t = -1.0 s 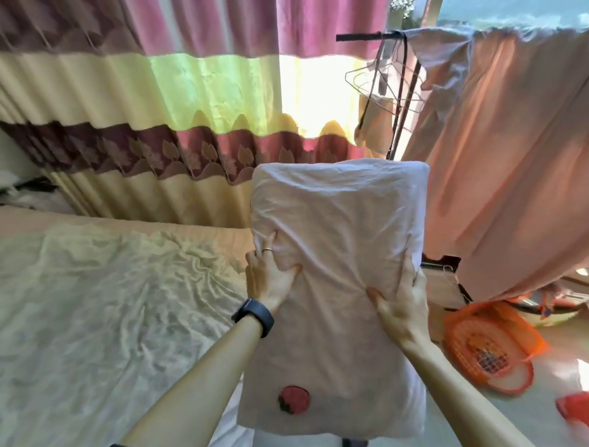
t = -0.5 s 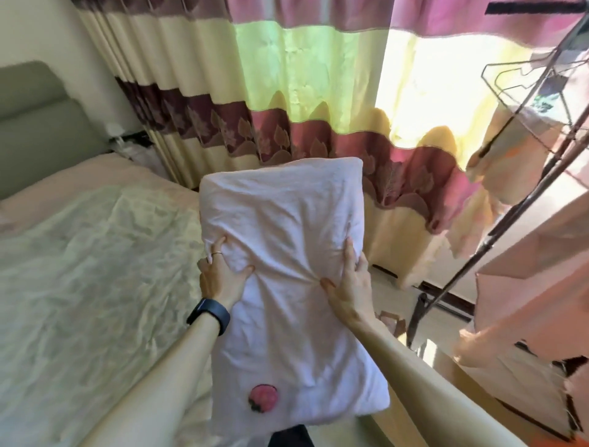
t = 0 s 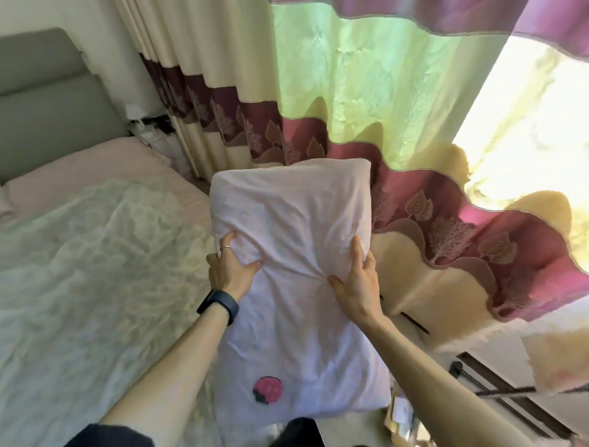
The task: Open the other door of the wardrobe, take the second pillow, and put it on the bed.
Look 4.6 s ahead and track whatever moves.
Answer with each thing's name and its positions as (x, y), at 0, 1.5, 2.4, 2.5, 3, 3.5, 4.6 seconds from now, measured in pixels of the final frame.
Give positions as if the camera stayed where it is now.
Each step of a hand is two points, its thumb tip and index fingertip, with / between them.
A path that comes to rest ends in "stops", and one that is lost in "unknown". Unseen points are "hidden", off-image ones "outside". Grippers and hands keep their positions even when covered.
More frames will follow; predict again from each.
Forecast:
pink pillow with strawberry patch: (297, 290) (220, 135) (130, 104) (124, 103) (89, 101) (81, 114) (72, 150)
left hand: (264, 259)/(236, 234) (193, 137)/(168, 135) (104, 104)/(81, 105) (96, 102)/(73, 102) (68, 106)/(47, 107) (60, 122)/(44, 128) (78, 149)/(63, 162)
right hand: (332, 277)/(359, 235) (230, 120)/(222, 91) (134, 93)/(123, 76) (126, 90)/(116, 74) (95, 92)/(83, 78) (76, 105)/(61, 96) (72, 145)/(61, 143)

